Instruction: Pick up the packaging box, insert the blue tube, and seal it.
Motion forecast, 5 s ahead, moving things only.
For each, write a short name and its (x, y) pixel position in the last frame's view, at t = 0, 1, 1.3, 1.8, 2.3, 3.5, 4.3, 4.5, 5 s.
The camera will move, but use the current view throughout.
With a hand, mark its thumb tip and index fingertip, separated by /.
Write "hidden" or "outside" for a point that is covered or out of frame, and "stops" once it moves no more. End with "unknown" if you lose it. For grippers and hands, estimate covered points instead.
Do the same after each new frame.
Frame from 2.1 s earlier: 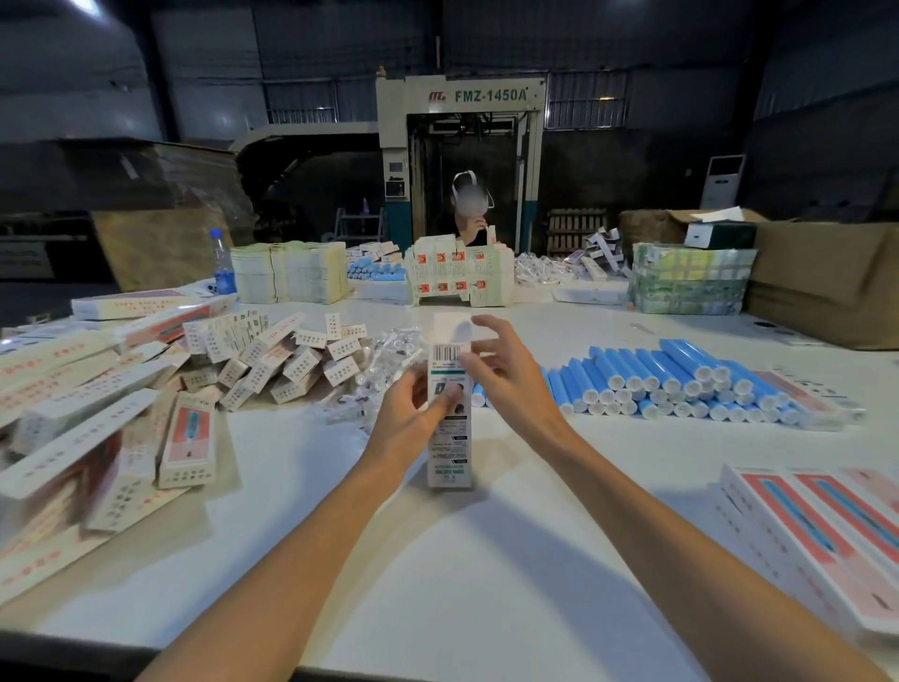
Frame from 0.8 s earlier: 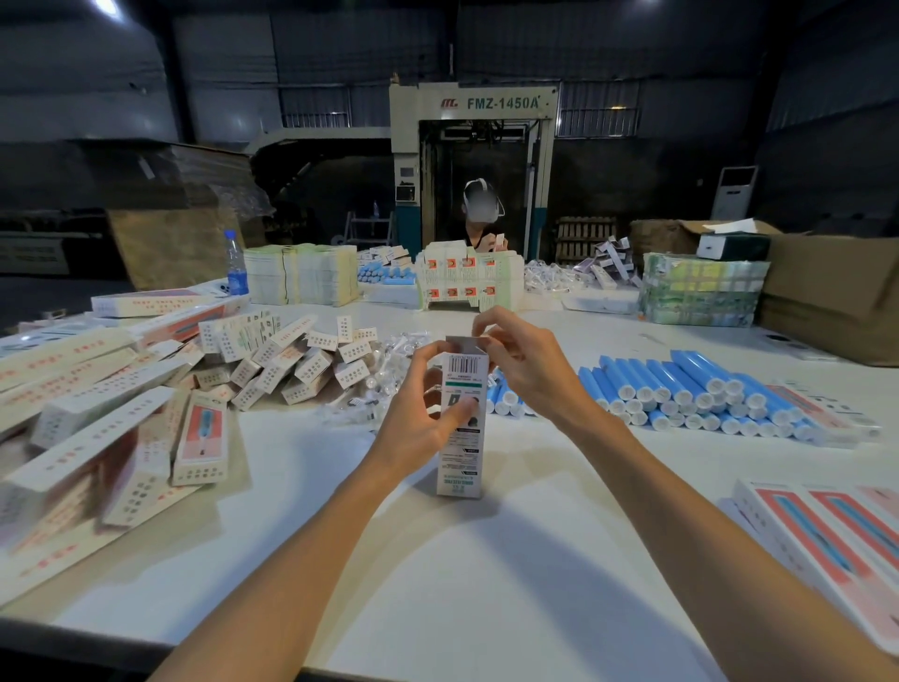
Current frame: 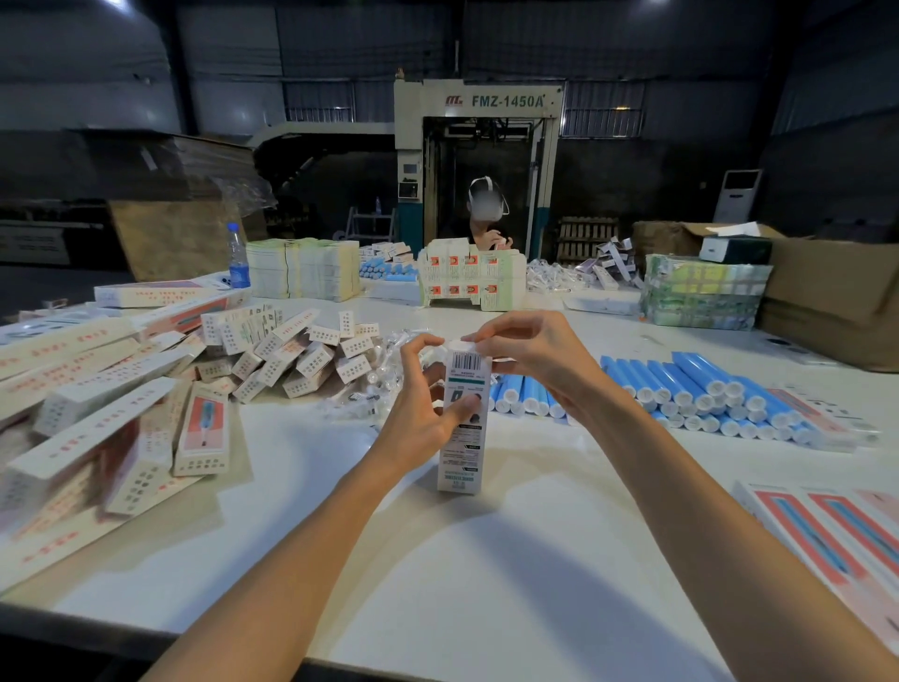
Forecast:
white and pink toothbrush box: (465, 420) (459, 416) (459, 409) (679, 410) outside hidden hidden hidden hidden
white and pink toothbrush box: (204, 430) (204, 430) (204, 430) (204, 430) (204, 430) (204, 430) (238, 402) (351, 392) (478, 407)
left hand: (482, 392)/(443, 343) (457, 385)/(431, 352) (451, 377)/(426, 350) (557, 440)/(571, 400) (606, 486)/(624, 492) (400, 418)/(396, 405) (292, 398)/(230, 365) (370, 363)/(340, 352) (483, 383)/(481, 371)
right hand: (477, 349)/(475, 346) (478, 394)/(463, 394) (477, 388)/(445, 411) (685, 392)/(672, 406) outside (461, 427)/(446, 424) (460, 429)/(442, 427) (475, 418)/(456, 412) (682, 350)/(684, 340)

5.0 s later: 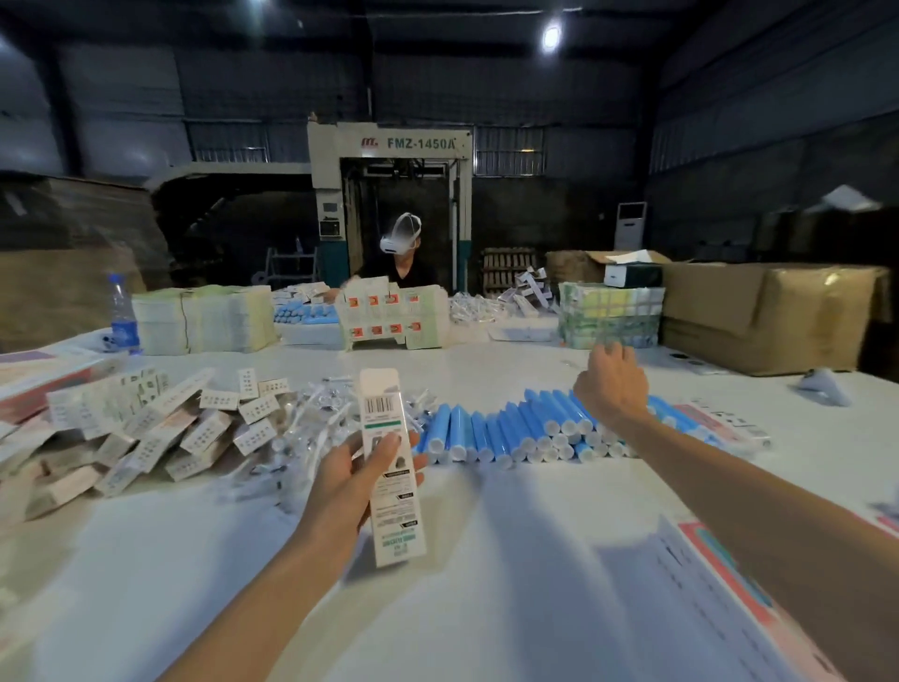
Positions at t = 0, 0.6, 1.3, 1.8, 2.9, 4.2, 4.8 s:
white and pink toothbrush box: (391, 475) (391, 475) (393, 482) (379, 487) (323, 473) (407, 499) (403, 497)
blue tube: hidden (627, 407) (433, 303) (406, 345) hidden hidden hidden
plastic-wrapped brush head: hidden hidden hidden hidden (387, 407) (403, 387) hidden
left hand: (397, 443)/(397, 428) (396, 453)/(388, 429) (407, 452)/(394, 428) (405, 444)/(393, 421) (326, 433)/(325, 427) (417, 453)/(410, 437) (412, 448)/(373, 397)
right hand: (597, 379)/(597, 369) (620, 403)/(618, 391) (416, 308)/(443, 281) (389, 342)/(397, 309) (389, 435)/(382, 428) (405, 387)/(400, 371) (414, 443)/(423, 391)

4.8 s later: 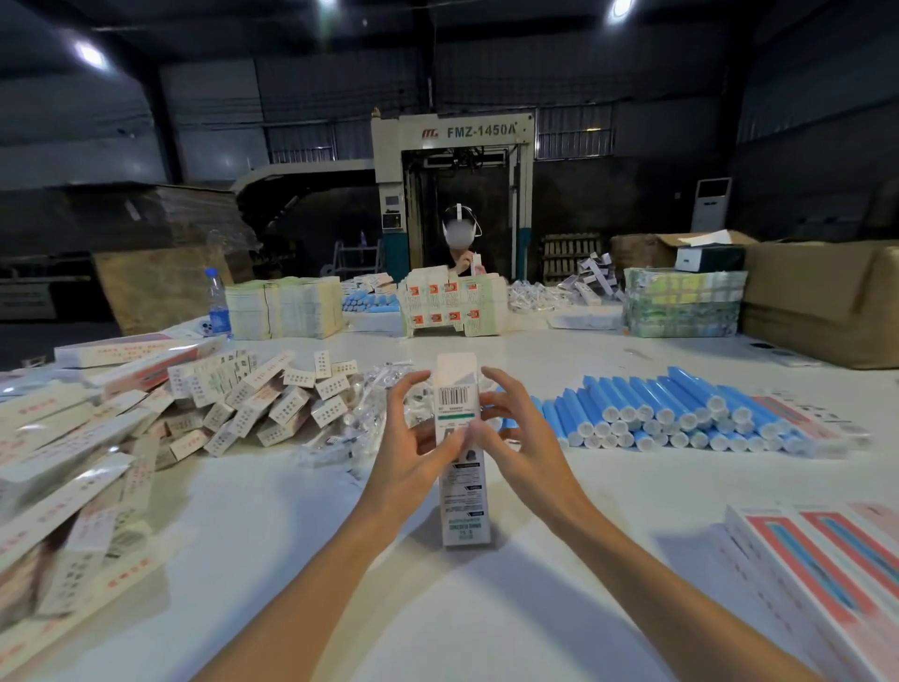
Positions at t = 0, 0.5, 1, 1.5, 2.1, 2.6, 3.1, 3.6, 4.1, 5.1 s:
white and pink toothbrush box: (461, 464) (468, 469) (484, 480) (484, 481) (483, 483) (481, 483) (480, 485) (471, 468) (607, 469) outside
left hand: (470, 423)/(433, 375) (485, 431)/(456, 382) (497, 445)/(471, 392) (495, 445)/(472, 391) (500, 445)/(459, 374) (489, 441)/(467, 386) (488, 443)/(467, 394) (465, 435)/(439, 399) (545, 467)/(540, 422) (571, 513)/(594, 528)
right hand: (471, 419)/(480, 371) (481, 423)/(477, 392) (501, 370)/(499, 360) (501, 371)/(500, 376) (496, 388)/(492, 391) (496, 404)/(479, 387) (493, 408)/(474, 393) (469, 422)/(440, 439) (576, 442)/(577, 425) outside

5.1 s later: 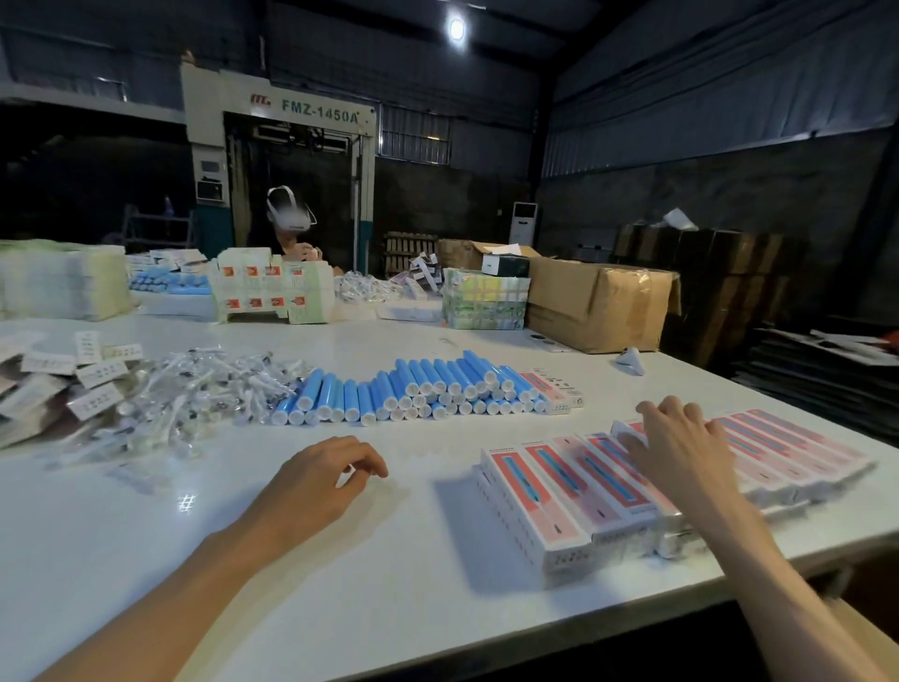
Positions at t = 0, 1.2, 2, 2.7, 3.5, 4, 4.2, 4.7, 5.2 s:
white and pink toothbrush box: hidden hidden outside (218, 438) (217, 447) (235, 431) (232, 428) (230, 442) (223, 442)
blue tube: hidden hidden hidden hidden (476, 371) (481, 372) (435, 318) (287, 300) (259, 345)
left hand: (363, 471)/(380, 479) outside outside (268, 384)/(253, 381) (242, 388)/(239, 393) (223, 390)/(239, 391) (226, 391)/(230, 385) (244, 397)/(233, 386) (239, 392)/(234, 382)
right hand: (621, 432)/(639, 410) (266, 445)/(247, 443) (263, 446)/(242, 446) (316, 405)/(303, 399) (463, 379)/(466, 371) (476, 378)/(483, 364) (434, 338)/(437, 335) (260, 315)/(327, 240) (245, 352)/(271, 310)

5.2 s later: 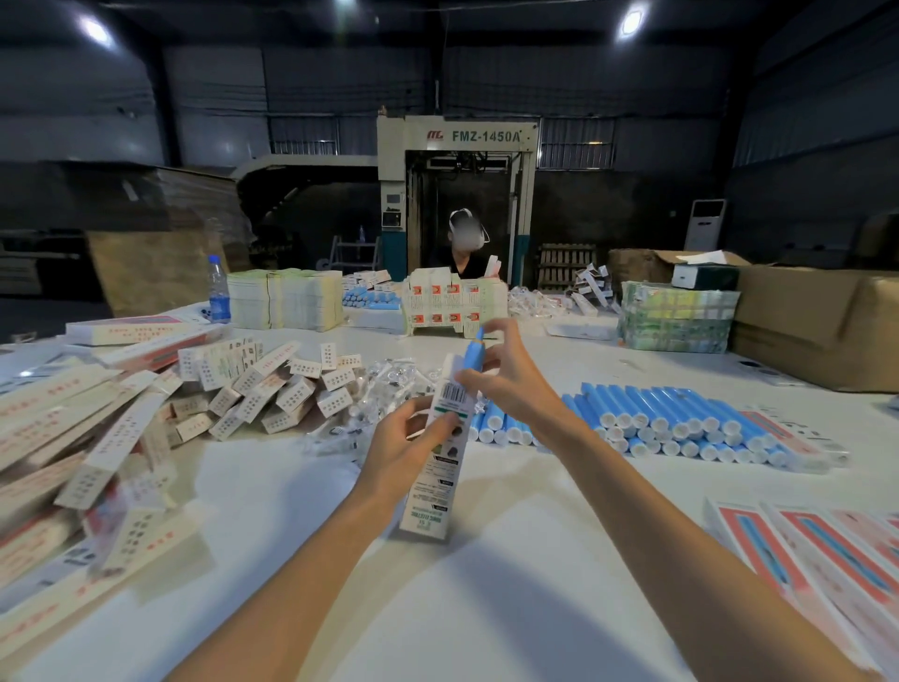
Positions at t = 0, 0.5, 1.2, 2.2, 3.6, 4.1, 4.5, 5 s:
white and pink toothbrush box: (440, 457) (362, 430) (382, 432) (446, 451) (470, 482) (470, 490) stops
plastic-wrapped brush head: hidden hidden (428, 444) (450, 373) hidden hidden hidden hidden
left hand: (455, 411)/(448, 400) (346, 389)/(342, 394) (375, 391)/(366, 385) (458, 419)/(446, 410) (479, 429)/(467, 391) (482, 436)/(474, 400) (484, 438)/(471, 399) (491, 442)/(468, 393)
right hand: (459, 371)/(482, 332) (465, 409)/(454, 402) (447, 464)/(442, 451) (445, 365)/(440, 361) (504, 388)/(496, 394) (505, 396)/(500, 395) (492, 395)/(486, 400) (496, 400)/(490, 402)

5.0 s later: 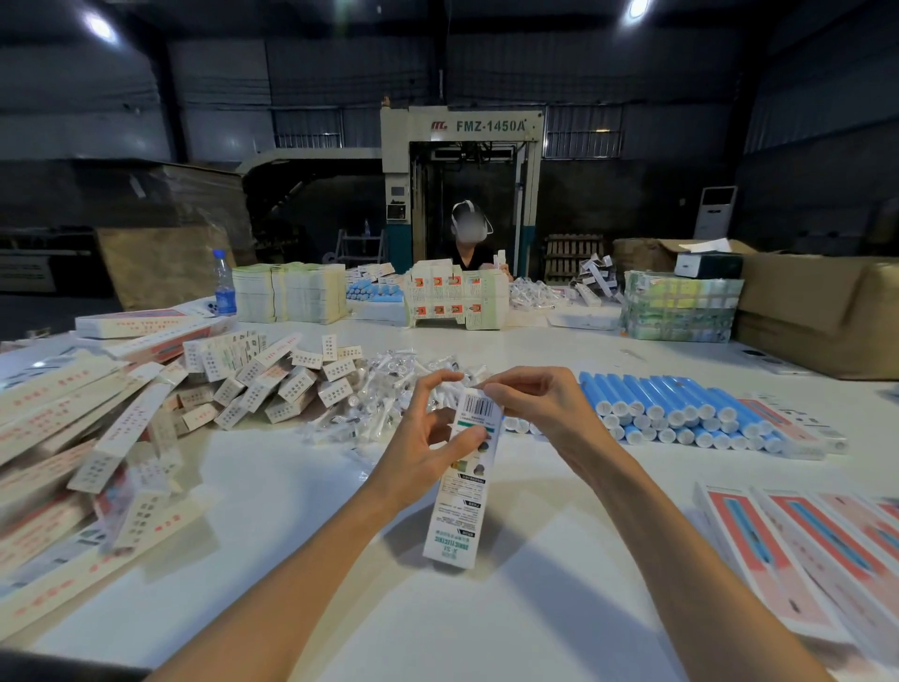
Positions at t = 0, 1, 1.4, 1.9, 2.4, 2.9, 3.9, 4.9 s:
white and pink toothbrush box: (464, 478) (457, 467) (508, 443) (837, 478) outside hidden hidden hidden
white and pink toothbrush box: hidden hidden hidden hidden hidden hidden (179, 451) (428, 419)
left hand: (483, 428)/(461, 381) (468, 416)/(454, 382) (488, 400)/(474, 367) (551, 475)/(563, 461) (533, 487)/(557, 487) (492, 465)/(509, 462) (172, 457)/(173, 435) (429, 433)/(426, 419)
right hand: (488, 387)/(482, 389) (472, 401)/(465, 387) (506, 390)/(482, 393) (798, 455)/(798, 441) outside (519, 388)/(508, 391) (467, 455)/(456, 458) (508, 404)/(509, 397)

